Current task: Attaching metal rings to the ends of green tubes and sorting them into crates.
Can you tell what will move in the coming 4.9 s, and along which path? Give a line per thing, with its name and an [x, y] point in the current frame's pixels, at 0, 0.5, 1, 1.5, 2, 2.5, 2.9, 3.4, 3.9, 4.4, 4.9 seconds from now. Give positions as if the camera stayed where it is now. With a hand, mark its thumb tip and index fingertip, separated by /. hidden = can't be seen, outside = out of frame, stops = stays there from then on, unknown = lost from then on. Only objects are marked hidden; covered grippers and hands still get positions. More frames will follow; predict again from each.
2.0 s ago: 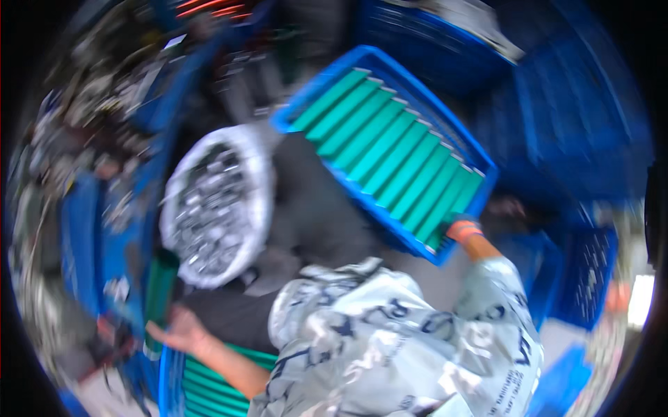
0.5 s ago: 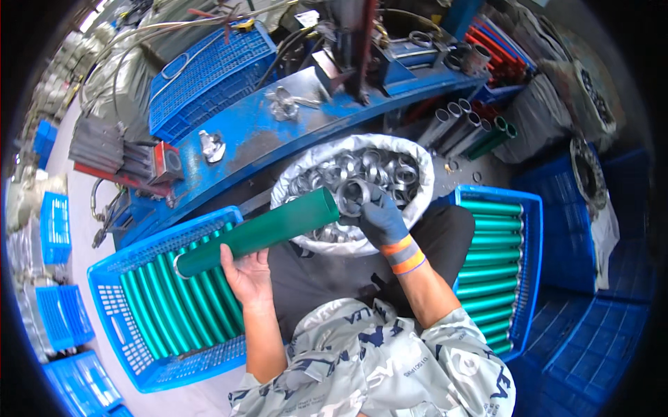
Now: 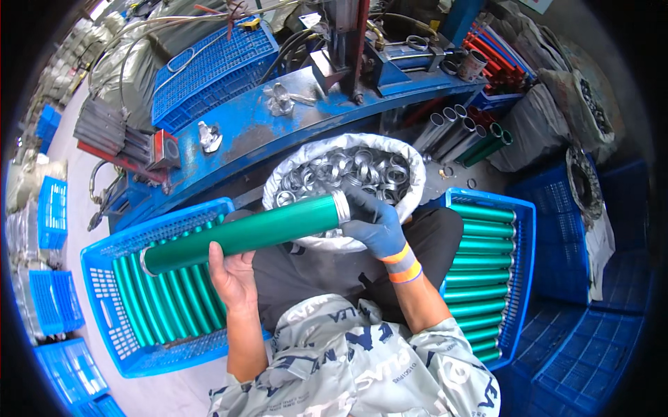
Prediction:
green tube: [245, 234] [246, 232] [259, 188] [236, 105] [241, 106] stops
green tube: hidden hidden hidden hidden hidden hidden hidden hidden [165, 296] [165, 286] [184, 228]
metal ring: [146, 262] [155, 259] [184, 220] [165, 145] [170, 145] [178, 141] stops
metal ring: [341, 206] [332, 205] [329, 162] [305, 75] [311, 76] stops
left hand: [211, 244]/[224, 224] [217, 242]/[229, 222] [217, 200]/[233, 189] [225, 100]/[232, 104] [231, 101]/[242, 107] [206, 194]/[200, 192] [209, 290]/[189, 298] [211, 295]/[191, 303] [171, 297]/[156, 302] [180, 288]/[165, 296] [203, 256]/[185, 244]
right hand: [345, 230]/[341, 190] [334, 224]/[333, 196] [371, 203]/[370, 189] [366, 201]/[364, 193] [366, 202]/[364, 195] [358, 201]/[371, 173] [365, 197]/[365, 182] [366, 202]/[369, 195] [356, 215]/[360, 210] [340, 215]/[353, 196] [371, 192]/[351, 189]

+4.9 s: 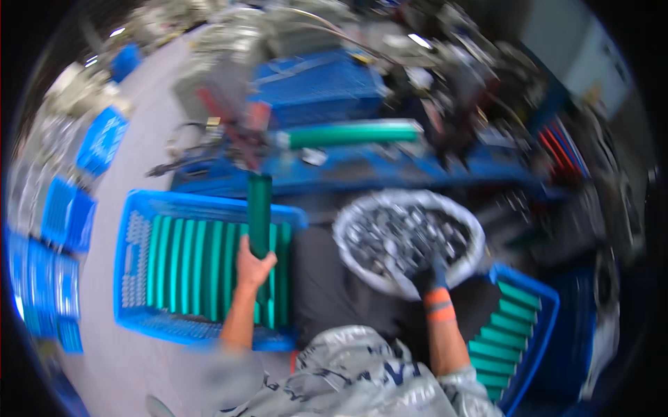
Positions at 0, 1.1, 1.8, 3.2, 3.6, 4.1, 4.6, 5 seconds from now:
green tube: [350, 133] [350, 133] [350, 133] [348, 133] [501, 110] [548, 253] [540, 255] [541, 343]
green tube: [259, 224] [331, 272] [302, 266] [293, 231] [349, 178] [345, 133] [350, 132] [356, 139]
metal ring: [284, 139] [284, 139] [284, 139] [285, 139] [348, 192] [479, 313] [470, 319] [490, 347]
metal ring: [415, 129] [415, 129] [415, 129] [422, 133] [496, 148] [593, 185] [585, 188] [599, 328]
metal ring: hidden [413, 258] [198, 241] [215, 256] [262, 174] [275, 141] [277, 139] [288, 145]
metal ring: hidden hidden hidden [376, 201] [436, 178] [416, 131] [419, 129] hidden
left hand: [269, 255]/[254, 239] [320, 284]/[335, 255] [277, 259]/[285, 246] [261, 241]/[275, 232] [334, 177]/[342, 173] [339, 127]/[341, 132] [342, 125]/[343, 133] [328, 125]/[336, 129]
right hand: [435, 249]/[417, 241] [407, 273]/[409, 244] [408, 252]/[401, 253] [378, 132]/[376, 109] [474, 181]/[489, 147] [519, 297]/[511, 272] [514, 299]/[508, 276] [521, 339]/[527, 335]

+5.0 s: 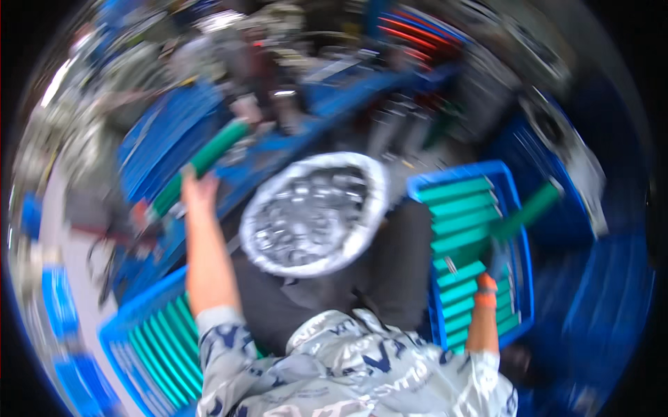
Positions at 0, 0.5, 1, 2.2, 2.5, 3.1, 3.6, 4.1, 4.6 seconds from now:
green tube: [501, 231] [470, 223] [476, 215] [468, 200] [450, 202] stops
metal ring: [449, 266] [438, 240] [448, 233] hidden hidden hidden hidden hidden hidden
metal ring: [556, 187] [513, 204] [516, 200] [496, 190] [487, 194] stops
white sack of metal rings: [313, 214] [313, 214] [313, 214] [313, 214] [313, 214] [313, 214] [318, 217] [335, 210] [313, 214]
left hand: [174, 170]/[185, 166] [214, 233]/[209, 229] [218, 255]/[211, 251] [213, 264]/[204, 264] [226, 332]/[217, 340] [240, 239]/[225, 231] [249, 221]/[242, 216] [285, 196]/[278, 179] [249, 223]/[248, 220]
right hand: [477, 240]/[482, 232] [464, 223]/[459, 234] [464, 212]/[458, 220] [432, 195]/[440, 186] [382, 184]/[383, 170] [338, 199]/[346, 175] [351, 179]/[358, 171] [356, 180]/[357, 175] [346, 182]/[352, 176]

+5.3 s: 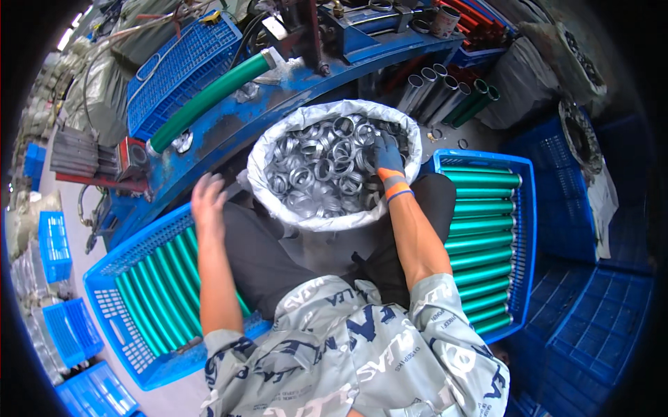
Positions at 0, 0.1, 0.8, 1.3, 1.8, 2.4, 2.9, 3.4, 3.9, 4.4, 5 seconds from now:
green tube: hidden hidden hidden hidden hidden [206, 279] [189, 272] [195, 269] [199, 275] [207, 265] [205, 251]
metal ring: hidden hidden hidden hidden hidden [267, 254] [235, 241] [221, 226] [234, 239] [237, 222] [135, 297]
left hand: [215, 188]/[210, 178] [186, 227]/[179, 222] [241, 248]/[216, 239] [243, 245]/[217, 231] [244, 253]/[218, 242] [209, 271]/[200, 276] [207, 270]/[192, 272] [200, 284]/[190, 255] [207, 283]/[202, 255] [226, 292]/[206, 257] [174, 268]/[185, 248]
right hand: [377, 137]/[384, 131] [368, 138]/[379, 128] [337, 234]/[338, 234] [354, 268]/[360, 269] [320, 268]/[323, 266] [288, 247]/[292, 249] [276, 208]/[273, 197] [270, 217]/[263, 170] [272, 242]/[260, 195] [326, 172]/[322, 158] [296, 215]/[290, 182]

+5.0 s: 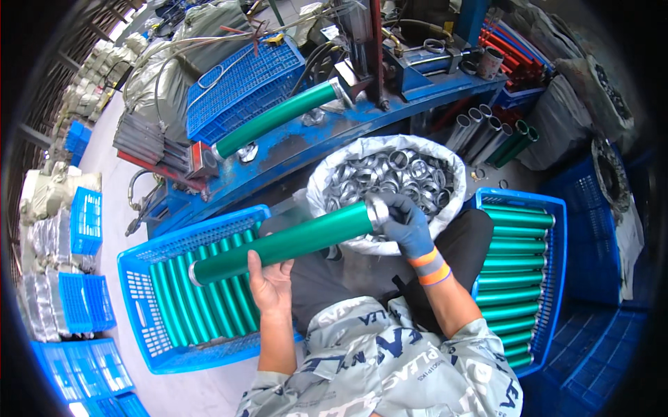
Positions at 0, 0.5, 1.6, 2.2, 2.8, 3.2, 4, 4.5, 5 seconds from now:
green tube: [276, 117] [276, 117] [494, 78] [490, 168] [564, 260] [523, 294] [511, 274] hidden hidden
green tube: [287, 244] [273, 241] [267, 121] [270, 118] [301, 117] [272, 117] stops
metal ring: [216, 152] [216, 152] [431, 203] [429, 267] [495, 300] [478, 293] hidden hidden hidden
metal ring: [337, 89] [337, 89] outside [522, 70] [621, 209] [570, 293] hidden hidden hidden
metal ring: [195, 274] [186, 273] [196, 160] [207, 153] [238, 142] [213, 153] stops
metal ring: [377, 213] [360, 207] [338, 87] [333, 88] [363, 94] hidden hidden [335, 87] [335, 87]
left hand: [249, 254]/[263, 238] [246, 250]/[256, 234] [262, 122]/[267, 123] [263, 115]/[271, 120] [292, 114]/[301, 122] [274, 143]/[278, 145] [243, 294]/[233, 298] [265, 294]/[254, 298] [224, 297]/[206, 303]
right hand: [382, 224]/[378, 196] [365, 226]/[358, 189] [451, 163]/[456, 133] [479, 225]/[463, 196] [544, 280]/[539, 266] [514, 287]/[506, 296] [502, 229]/[513, 232] [368, 214]/[366, 194] [384, 214]/[389, 203]

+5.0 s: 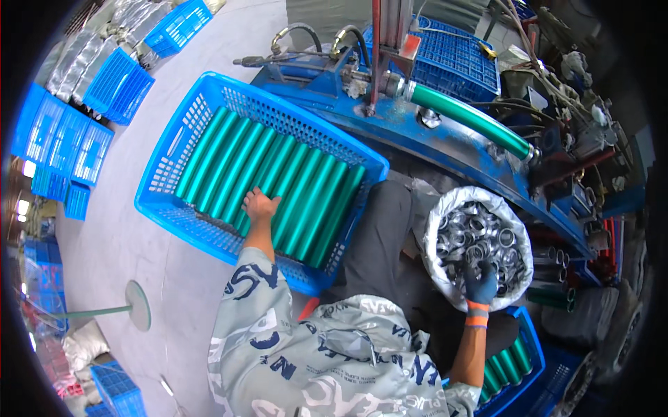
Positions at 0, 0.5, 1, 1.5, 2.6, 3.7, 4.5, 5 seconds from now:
green tube: [266, 182] [281, 179] [439, 257] [428, 265] [410, 227] [426, 242] [434, 238] [435, 241]
metal ring: [475, 256] [488, 270] [507, 291] [495, 294] [335, 147] [338, 201] [345, 195] [352, 200]
left hand: [280, 200]/[257, 189] [290, 202]/[276, 186] [403, 263]/[429, 239] [398, 266]/[426, 248] [414, 230]/[425, 227] [415, 233]/[420, 224] [424, 235]/[431, 220] [427, 236]/[434, 222]
right hand: [472, 269]/[482, 265] [508, 290]/[497, 272] [507, 303]/[509, 278] [483, 313]/[501, 278] [461, 256]/[463, 254] [502, 289]/[508, 263] [503, 275]/[522, 251] [508, 272]/[523, 250]

